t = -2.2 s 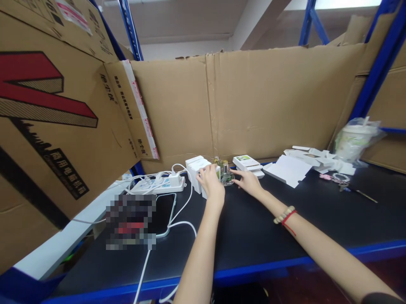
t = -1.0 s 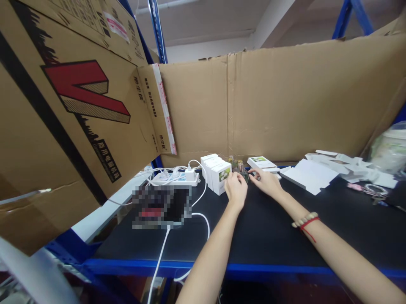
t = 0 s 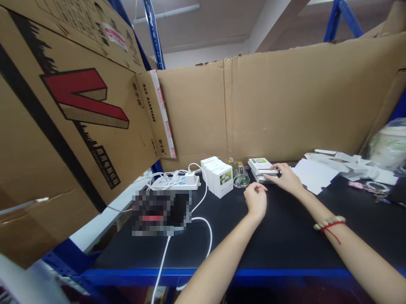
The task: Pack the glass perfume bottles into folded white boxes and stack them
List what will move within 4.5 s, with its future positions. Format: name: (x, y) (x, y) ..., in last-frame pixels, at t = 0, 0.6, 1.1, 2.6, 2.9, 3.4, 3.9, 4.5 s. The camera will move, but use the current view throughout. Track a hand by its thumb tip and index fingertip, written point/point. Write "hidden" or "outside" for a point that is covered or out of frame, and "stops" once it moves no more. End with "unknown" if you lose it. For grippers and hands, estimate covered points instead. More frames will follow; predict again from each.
white box with green picture: (262, 166) (263, 149) (234, 159) (238, 158) stops
left hand: (259, 191)/(267, 193) (247, 162)/(247, 160) (224, 161)/(236, 160) (235, 163)/(240, 162) stops
right hand: (265, 174)/(269, 172) (275, 160)/(273, 163) (249, 176)/(252, 165) (254, 168)/(253, 157) (255, 168)/(255, 154) (253, 169)/(254, 154) (251, 171)/(253, 154) (251, 171)/(253, 153)

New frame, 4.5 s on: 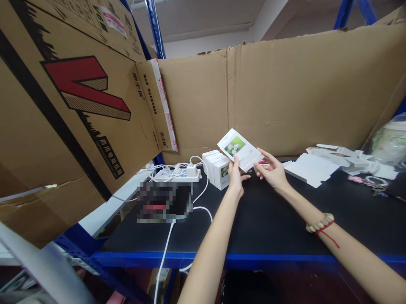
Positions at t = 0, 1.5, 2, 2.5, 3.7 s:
white box with green picture: (240, 150) (242, 154) (243, 155) (245, 152) (250, 156)
left hand: (235, 156)/(240, 154) (248, 161)/(245, 157) (249, 161)/(247, 158) (254, 160)/(248, 159) (256, 159)/(248, 157)
right hand: (252, 163)/(254, 146) (258, 159)/(254, 149) (257, 158)/(254, 148) (261, 159)/(257, 150) (258, 161)/(257, 161)

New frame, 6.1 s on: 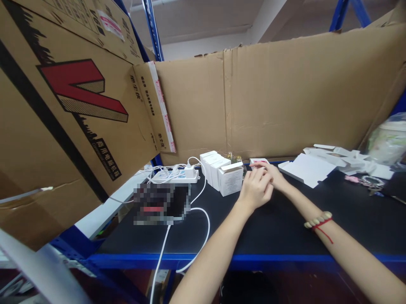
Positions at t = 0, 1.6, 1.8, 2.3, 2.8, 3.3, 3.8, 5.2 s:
plain white folding carton: (309, 169) (292, 166) (289, 152) (259, 163) (258, 164) (254, 169) (253, 173) (255, 176)
left hand: (267, 182)/(270, 183) (256, 175)/(262, 178) (254, 170)/(257, 164) (248, 160)/(243, 152) (250, 162)/(248, 156) (244, 163)/(248, 156) (244, 164)/(250, 160) (249, 164)/(247, 160)
right hand: (253, 174)/(247, 168) (285, 160)/(297, 156) (284, 153)/(299, 144) (257, 171)/(259, 151) (255, 175)/(259, 152) (255, 177)/(255, 155) (255, 174)/(254, 152) (256, 171)/(260, 152)

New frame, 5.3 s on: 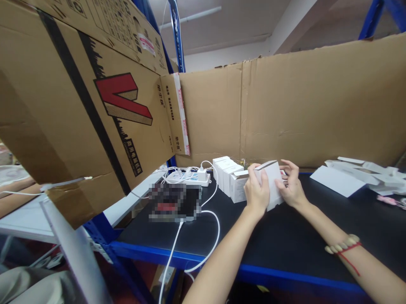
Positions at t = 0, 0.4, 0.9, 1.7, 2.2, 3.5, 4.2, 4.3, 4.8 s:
plain white folding carton: (270, 183) (272, 184) (273, 185) (279, 185) (276, 191) (277, 188) (294, 195) (295, 197) (287, 199)
left hand: (262, 172)/(260, 167) (262, 172)/(262, 167) (261, 171)/(266, 166) (271, 176)/(276, 166) (266, 176)/(269, 170) (269, 179)/(273, 172) (292, 187)/(293, 177) (290, 187)/(292, 180) (275, 185)/(277, 180)
right hand: (274, 178)/(279, 162) (274, 179)/(276, 165) (274, 176)/(273, 162) (276, 175)/(281, 168) (279, 174)/(285, 173) (276, 174)/(282, 169) (301, 178)/(285, 175) (301, 180)/(286, 176) (295, 183)/(286, 182)

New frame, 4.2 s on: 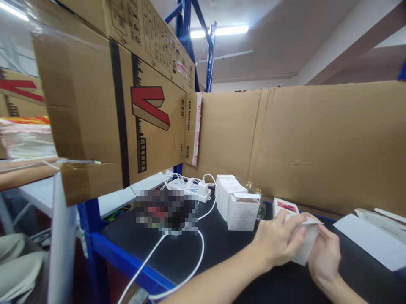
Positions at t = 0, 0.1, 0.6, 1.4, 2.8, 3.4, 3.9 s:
plain white folding carton: (304, 240) (306, 243) (296, 242) (293, 239) (284, 230) (290, 238) (288, 237)
left hand: (302, 227)/(306, 215) (299, 226)/(304, 218) (280, 219)/(284, 214) (280, 217)/(282, 211) (288, 223)/(282, 208) (293, 239)/(287, 213) (286, 229)/(288, 211)
right hand: (316, 219)/(296, 211) (317, 221)/(297, 212) (307, 223)/(295, 219) (299, 216)/(284, 218) (290, 211)/(281, 212) (294, 218)/(290, 212) (297, 221)/(294, 213)

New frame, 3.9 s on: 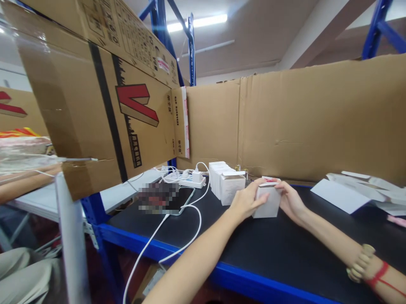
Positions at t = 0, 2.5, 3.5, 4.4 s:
white box with green picture: (232, 187) (287, 187) (286, 181) (295, 176)
plain white folding carton: (268, 200) hidden (258, 198) (262, 190)
left hand: (267, 194)/(268, 180) (249, 181)/(252, 182) (260, 194)/(254, 176) (261, 197)/(257, 179)
right hand: (274, 185)/(272, 180) (265, 192)/(277, 173) (297, 171)/(279, 171) (298, 167)/(283, 174)

